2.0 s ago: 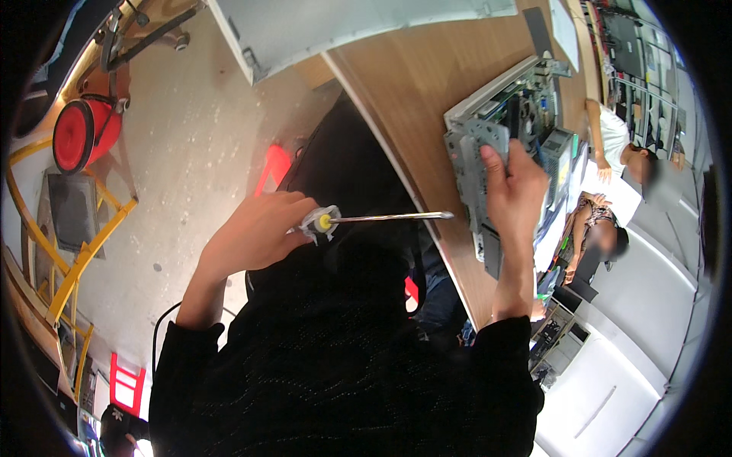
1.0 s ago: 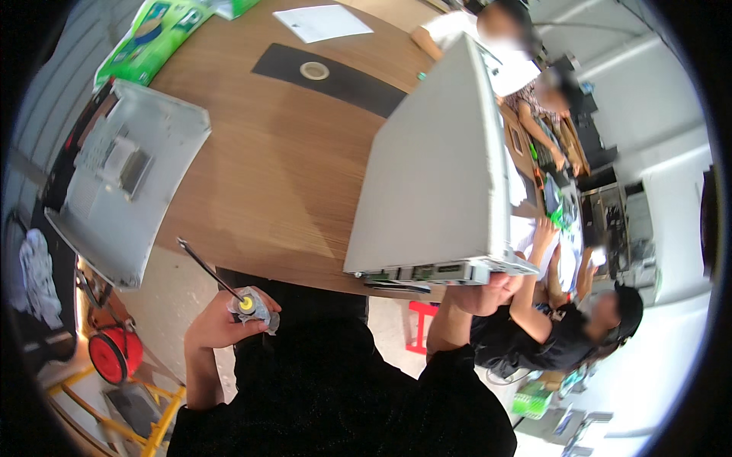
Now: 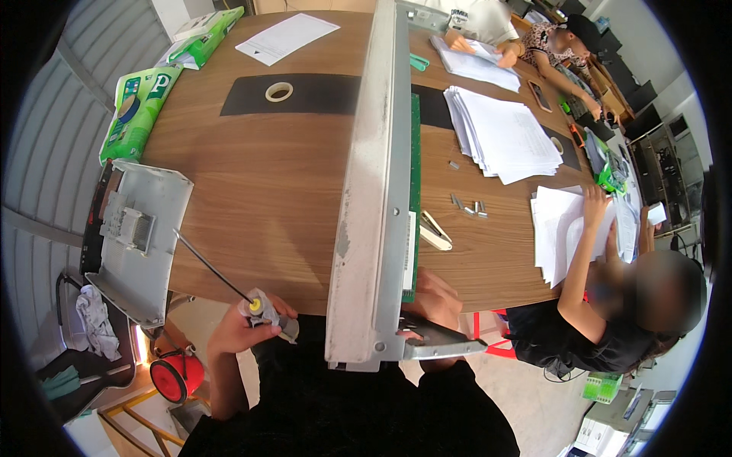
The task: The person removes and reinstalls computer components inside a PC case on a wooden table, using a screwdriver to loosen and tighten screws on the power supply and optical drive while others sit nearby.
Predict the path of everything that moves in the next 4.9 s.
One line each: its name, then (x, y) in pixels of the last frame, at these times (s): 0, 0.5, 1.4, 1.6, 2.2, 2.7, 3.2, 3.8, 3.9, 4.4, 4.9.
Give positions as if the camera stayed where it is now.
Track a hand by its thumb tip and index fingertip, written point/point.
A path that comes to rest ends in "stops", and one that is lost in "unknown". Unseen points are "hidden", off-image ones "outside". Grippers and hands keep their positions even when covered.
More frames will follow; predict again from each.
open grey PC case with green motherboard: (377, 194) (352, 200) (427, 157) (423, 147) (419, 144) (427, 163) (380, 157) (303, 176) (276, 192) (274, 244) (303, 218)
screwdriver with plastic-wrapped yellow and black handle: (252, 303) (218, 172) (264, 89) (241, 100) (238, 107) (242, 104) (177, 111) (138, 131) (118, 144) (144, 226) (196, 190)
black cooling fan: hidden (418, 254) hidden hidden hidden hidden hidden hidden hidden (354, 216) (389, 219)
left hand: (279, 330)/(277, 312) (260, 182)/(245, 173) (288, 100)/(300, 89) (266, 106)/(280, 95) (261, 119)/(271, 97) (267, 110)/(268, 109) (207, 107)/(221, 87) (136, 125)/(172, 96) (119, 146)/(156, 112) (153, 225)/(159, 224) (212, 192)/(219, 192)
right hand: (379, 325)/(391, 298) (369, 321)/(382, 303) (521, 234)/(507, 229) (520, 207)/(507, 204) (503, 208)/(496, 203) (500, 213)/(497, 205) (467, 202)/(471, 188) (438, 227)/(415, 205) (411, 254)/(403, 221) (295, 345)/(308, 326) (294, 315)/(305, 304)

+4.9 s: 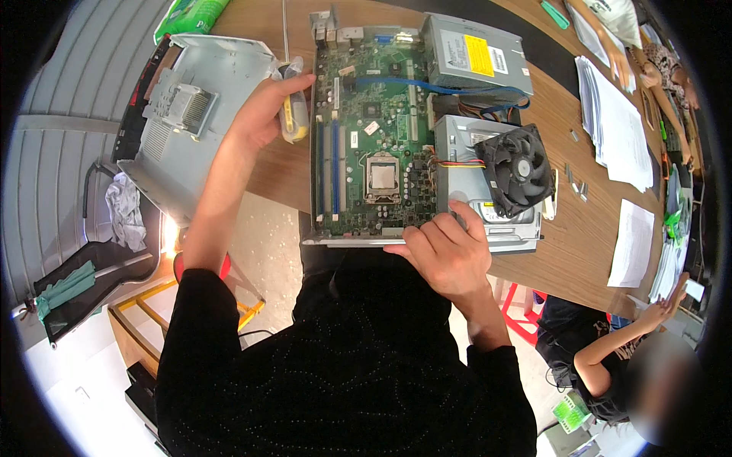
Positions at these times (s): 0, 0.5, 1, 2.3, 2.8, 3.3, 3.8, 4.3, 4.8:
screwdriver with plastic-wrapped yellow and black handle: (287, 71) (271, 82) (258, 90) (590, 169) (468, 153) (471, 151) (489, 154) (472, 168) (531, 240)
black cooling fan: (517, 170) (508, 170) (499, 150) stops
left hand: (310, 77)/(317, 79) (300, 96)/(300, 76) (279, 71)/(321, 64) (329, 118)/(327, 88) (326, 150)/(327, 142) (316, 142)/(318, 136) (310, 142)/(316, 136) (229, 159)/(267, 148) (227, 140)/(259, 135)
right hand: (392, 247)/(413, 238) (375, 230)/(390, 219) (392, 252)/(405, 192) (682, 191)/(679, 146) (557, 146)/(566, 94) (574, 145)/(565, 73) (576, 107)/(588, 77) (539, 205)/(603, 151) (638, 284)/(650, 225)

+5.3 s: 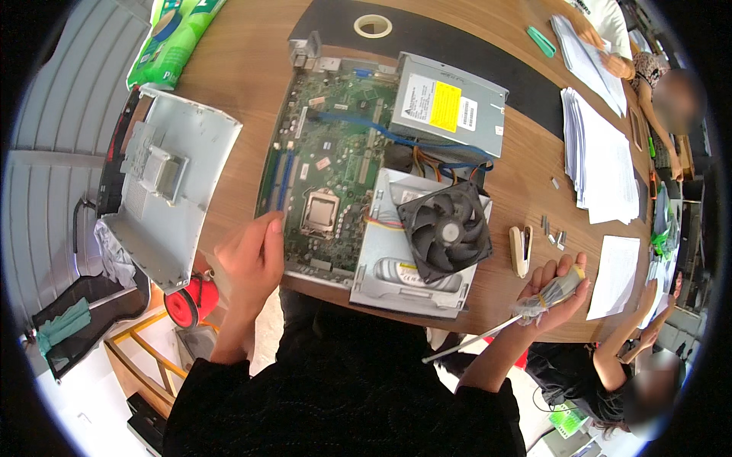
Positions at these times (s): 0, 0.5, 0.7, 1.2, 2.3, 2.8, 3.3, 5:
open grey PC case with green motherboard: (380, 177) (380, 177) (380, 177) (380, 177) (380, 177) (380, 177) (401, 146) (399, 154)
screwdriver with plastic-wrapped yellow and black handle: (526, 311) (531, 302) (532, 299) (528, 297) (515, 296) (497, 295) (507, 284) (452, 322)
black cooling fan: (446, 231) (446, 231) (446, 231) (446, 231) (446, 231) (446, 231) (457, 199) (403, 187)
left hand: (272, 223)/(275, 221) (264, 240)/(271, 238) (261, 238)/(266, 238) (261, 231)/(261, 239) (280, 173)/(281, 187) (303, 164)/(298, 182) (307, 155)/(301, 168) (304, 190)/(284, 150)
right hand: (589, 280)/(580, 249) (581, 259)/(569, 240) (582, 258)/(569, 239) (582, 262)/(567, 244) (567, 265)/(548, 227) (533, 229)/(512, 182) (525, 211)/(504, 175) (467, 268)/(450, 250)

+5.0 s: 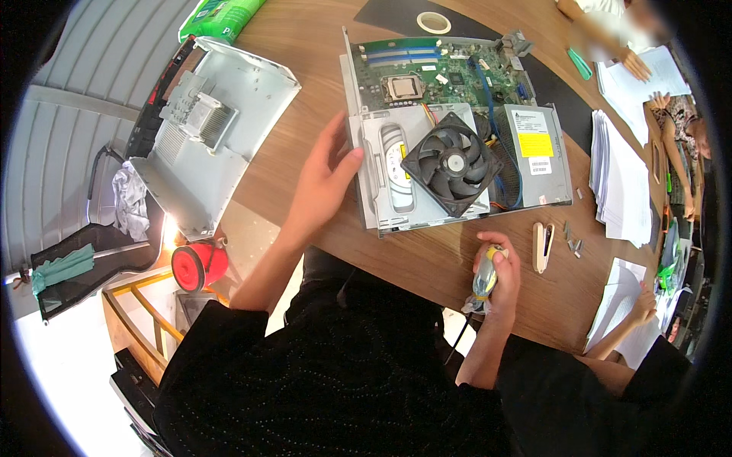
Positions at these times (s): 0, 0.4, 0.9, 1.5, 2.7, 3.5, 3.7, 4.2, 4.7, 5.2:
open grey PC case with green motherboard: (452, 135) (454, 126) (454, 126) (454, 126) (454, 126) (439, 150) (445, 158) (433, 130) stops
screwdriver with plastic-wrapped yellow and black handle: (476, 304) (474, 305) (472, 302) (472, 297) (475, 298) (485, 295) (510, 288) (543, 261) (589, 230) (563, 148)
black cooling fan: (453, 163) (453, 165) (458, 149) (395, 63) (456, 160) (477, 206) (490, 207) (495, 181) stops
left hand: (360, 152)/(343, 114) (367, 162)/(344, 113) (423, 175)/(432, 150) (360, 72)/(388, 80) (340, 132)/(338, 108) (372, 211)/(370, 195) (386, 238)/(381, 220) (324, 197)/(326, 190) (326, 173)/(325, 175) (326, 172)/(333, 173)
right hand: (498, 251)/(481, 236) (494, 251)/(479, 236) (491, 249)/(479, 234) (489, 244)/(476, 231) (490, 244)/(480, 226) (515, 235)/(516, 217) (534, 221)/(531, 205) (557, 187)/(548, 171) (667, 171)/(648, 147) (649, 117)/(623, 90)

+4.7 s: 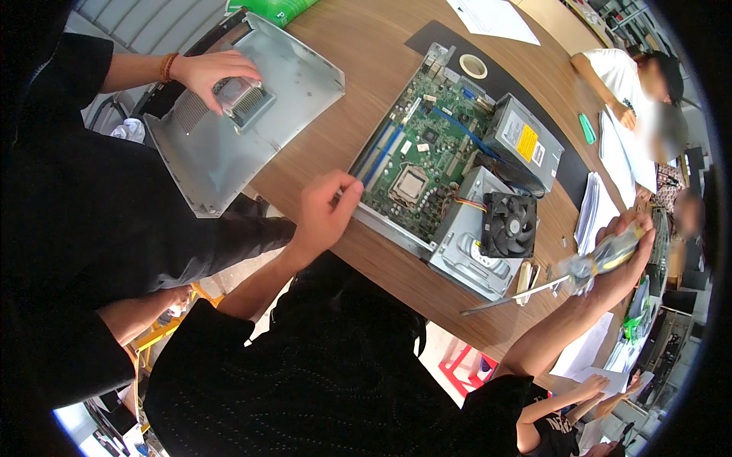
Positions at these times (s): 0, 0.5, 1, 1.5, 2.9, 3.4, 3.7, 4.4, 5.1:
screwdriver with plastic-wrapped yellow and black handle: (575, 274) (566, 205) (553, 178) (541, 182) (538, 187) (536, 187) (536, 187) (557, 190) (593, 214)
left hand: (357, 185)/(354, 188) (357, 185)/(362, 187) (341, 178)/(348, 173) (345, 177)/(353, 177) (344, 176)/(353, 177) (345, 175)/(354, 176) (344, 176)/(353, 175) (342, 177)/(351, 178) (334, 173)/(347, 177)
right hand: (647, 235)/(634, 214) (641, 192)/(624, 167) (623, 180)/(610, 159) (609, 178)/(596, 159) (605, 184)/(594, 166) (604, 182)/(592, 165) (604, 183)/(593, 166) (623, 195)/(613, 173) (660, 236)/(660, 213)

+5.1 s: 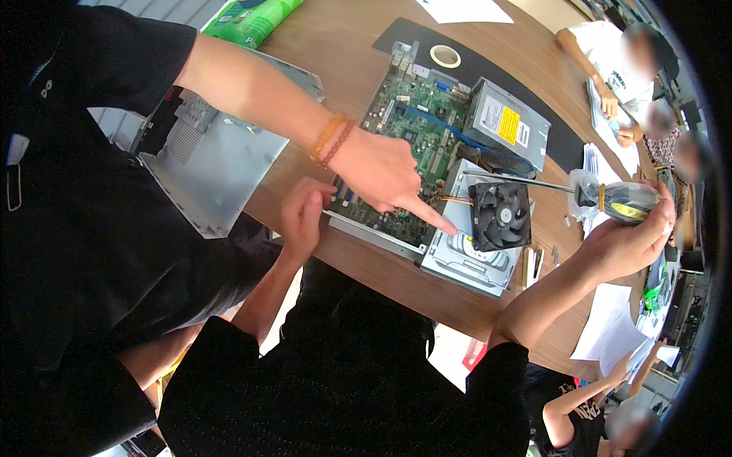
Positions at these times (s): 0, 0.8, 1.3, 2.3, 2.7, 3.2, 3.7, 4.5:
open grey PC case with green motherboard: (440, 162) (440, 162) (440, 162) (437, 169) (435, 164) (431, 156) (429, 141) (435, 137)
screwdriver with plastic-wrapped yellow and black handle: (588, 193) (597, 201) (596, 244) (486, 322) (487, 321) (473, 325) (460, 340) (508, 267)
black cooling fan: (502, 215) (502, 215) (502, 215) (501, 207) (499, 202) (487, 201) (469, 182) (466, 165)
left hand: (317, 191)/(332, 192) (314, 190)/(328, 191) (320, 194)/(334, 192) (417, 271)/(416, 241) (411, 264)/(412, 231) (397, 256)/(401, 225) (369, 224)/(370, 190) (383, 217)/(370, 177)
right hand: (664, 207)/(660, 182) (673, 219)/(667, 187) (671, 229)/(660, 194) (480, 287)/(503, 276) (473, 285)/(496, 285) (465, 288)/(484, 277) (447, 302)/(468, 262) (509, 209)/(504, 180)

